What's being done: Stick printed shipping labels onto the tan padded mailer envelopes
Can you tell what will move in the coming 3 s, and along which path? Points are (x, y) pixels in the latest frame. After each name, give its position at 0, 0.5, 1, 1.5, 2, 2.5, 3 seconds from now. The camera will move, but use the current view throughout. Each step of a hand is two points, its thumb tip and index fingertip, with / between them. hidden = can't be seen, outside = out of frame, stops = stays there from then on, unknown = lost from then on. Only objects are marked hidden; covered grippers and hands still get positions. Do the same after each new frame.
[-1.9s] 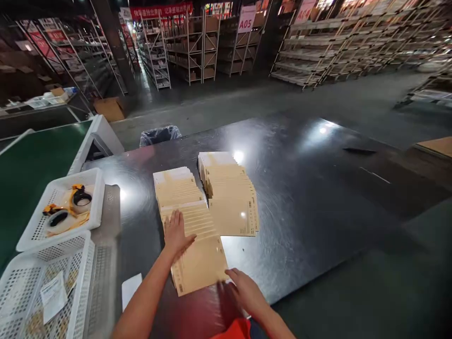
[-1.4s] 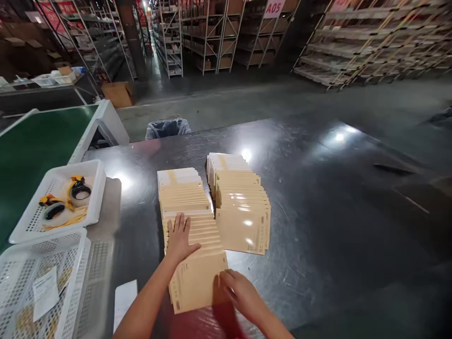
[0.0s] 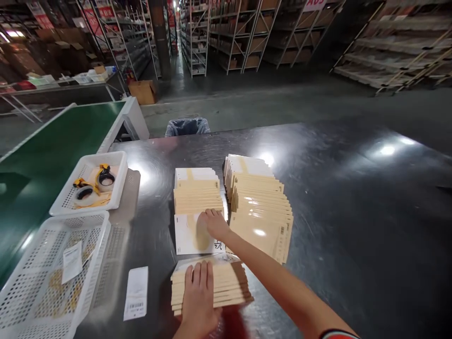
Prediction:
bunch of small tan envelopes: (210, 285) (210, 285) (210, 285) (206, 266) (204, 245) (198, 265) (191, 229)
small envelope with white face: (198, 234) (197, 245) hidden hidden hidden hidden hidden
left hand: (223, 303)/(210, 263) (223, 300)/(210, 263) (221, 299)/(210, 263) (216, 279)/(207, 247) (209, 246)/(208, 215) (196, 306)/(207, 293) (185, 256)/(195, 250)
right hand: (209, 225)/(203, 216) (205, 234)/(204, 229) (210, 250)/(210, 246) (206, 221)/(202, 217) (215, 223)/(214, 215) (226, 296)/(214, 272) (203, 258)/(204, 234)

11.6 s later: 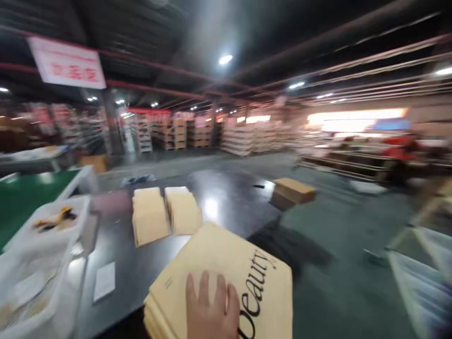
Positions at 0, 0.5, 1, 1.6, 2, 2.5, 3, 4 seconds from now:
stack of large tan padded mailers: (222, 290) (143, 254) (153, 246) (155, 252) (161, 248) (163, 247) (164, 247) (173, 247)
left hand: (237, 316)/(232, 288) (151, 256)/(141, 246) (151, 263)/(155, 247) (137, 264)/(127, 256) (136, 263)/(125, 258) (140, 260)/(134, 254) (140, 267)/(135, 256) (136, 273)/(132, 259)

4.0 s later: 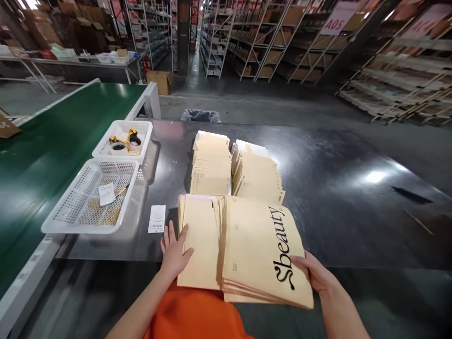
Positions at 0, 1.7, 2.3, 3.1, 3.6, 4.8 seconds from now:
stack of large tan padded mailers: (242, 248) (233, 280) (216, 241) (219, 243) (218, 235) (221, 241)
right hand: (285, 254)/(278, 246) (276, 270)/(264, 248) (233, 227)/(231, 216) (210, 223)/(208, 205) (208, 225)/(206, 206) (243, 280)/(245, 239)

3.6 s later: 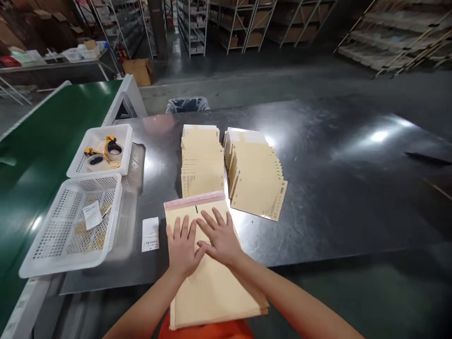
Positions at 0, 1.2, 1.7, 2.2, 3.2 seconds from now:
stack of white shipping labels: (150, 234) (150, 234) (151, 232) (128, 254) outside
stack of large tan padded mailers: (210, 262) (212, 272) (202, 265) stops
left hand: (204, 246)/(196, 222) (183, 299)/(171, 258) (153, 236)/(145, 235) (120, 273)/(120, 256) outside/(35, 318)
right hand: (199, 245)/(196, 222) (244, 315)/(243, 259) (288, 328)/(292, 294) (163, 317)/(153, 293) (42, 296)/(46, 294)

